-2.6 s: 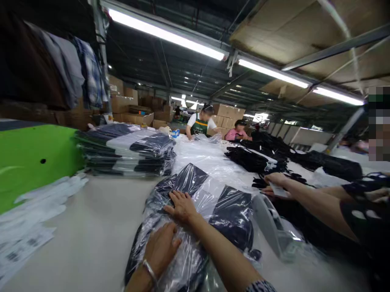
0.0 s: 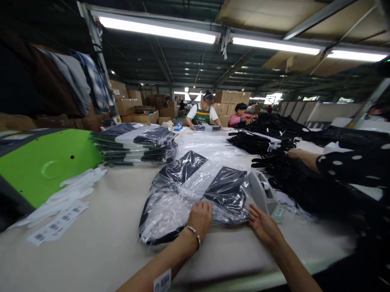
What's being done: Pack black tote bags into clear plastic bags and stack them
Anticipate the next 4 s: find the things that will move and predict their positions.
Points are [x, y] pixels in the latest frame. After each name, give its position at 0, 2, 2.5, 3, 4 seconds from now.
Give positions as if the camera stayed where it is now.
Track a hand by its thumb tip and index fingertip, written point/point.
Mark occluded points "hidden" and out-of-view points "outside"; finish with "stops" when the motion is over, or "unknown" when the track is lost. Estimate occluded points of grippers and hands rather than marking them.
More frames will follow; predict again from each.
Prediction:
black tote bag in clear plastic bag: [195, 195] [182, 208] [174, 202] [170, 197] [161, 198]
left hand: [207, 211]/[209, 203] [153, 181]/[150, 181] [154, 168]/[150, 166] [185, 232]/[198, 216] [207, 235]/[208, 230]
right hand: [249, 205]/[249, 204] [230, 206]/[229, 209] [235, 203]/[237, 200] [228, 214]/[227, 211] [215, 233]/[219, 230]

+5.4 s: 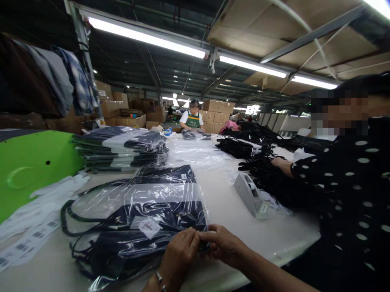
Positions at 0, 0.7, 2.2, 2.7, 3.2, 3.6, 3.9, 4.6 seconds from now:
black tote bag in clear plastic bag: [149, 211] [159, 208] [159, 203] [157, 203] [154, 211] [150, 209] [148, 209] [148, 211]
piece of clear tape: hidden hidden hidden [267, 200] [248, 214] [206, 227] [204, 228] hidden
left hand: [192, 240]/[199, 235] [195, 226]/[198, 225] [200, 230]/[194, 225] [201, 230]/[193, 223] [202, 227]/[197, 225] [201, 226]/[204, 230] [200, 226]/[203, 230] [198, 232]/[196, 233]
right hand: [198, 235]/[201, 230] [207, 226]/[204, 217] [259, 191]/[262, 198] [270, 198]/[270, 203] [248, 214]/[248, 220] [206, 224]/[210, 238] [206, 227]/[209, 241] [203, 238]/[208, 231]

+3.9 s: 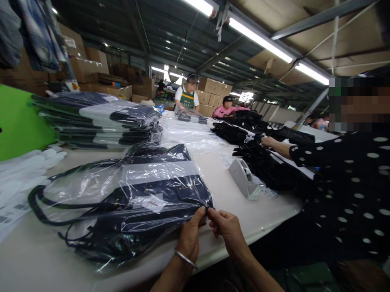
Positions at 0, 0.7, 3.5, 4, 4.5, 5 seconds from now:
black tote bag in clear plastic bag: [146, 191] [147, 194] [173, 191] [170, 189] [167, 187] [170, 184]
left hand: [204, 209]/[204, 212] [203, 215]/[198, 215] [149, 168]/[152, 158] unknown
right hand: [210, 210]/[211, 222] [206, 220]/[210, 212] [195, 238]/[189, 225] unknown

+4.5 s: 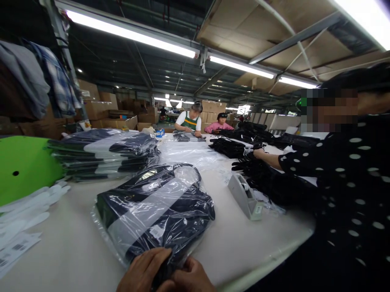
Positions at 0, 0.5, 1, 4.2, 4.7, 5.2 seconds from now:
piece of clear tape: hidden hidden hidden [266, 216] [167, 285] [171, 276]
right hand: [168, 282]/[167, 261] [174, 279]/[169, 265] [175, 267]/[174, 265] [266, 215]/[271, 221] [171, 277]/[176, 290] [172, 269]/[185, 285]

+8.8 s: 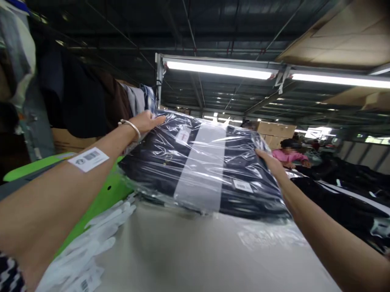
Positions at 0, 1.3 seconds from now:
black tote bag in clear plastic bag: [204, 166] [179, 165]
left hand: [169, 120]/[163, 119] [174, 175]/[182, 171]
right hand: [254, 154]/[251, 158] [208, 188]/[210, 174]

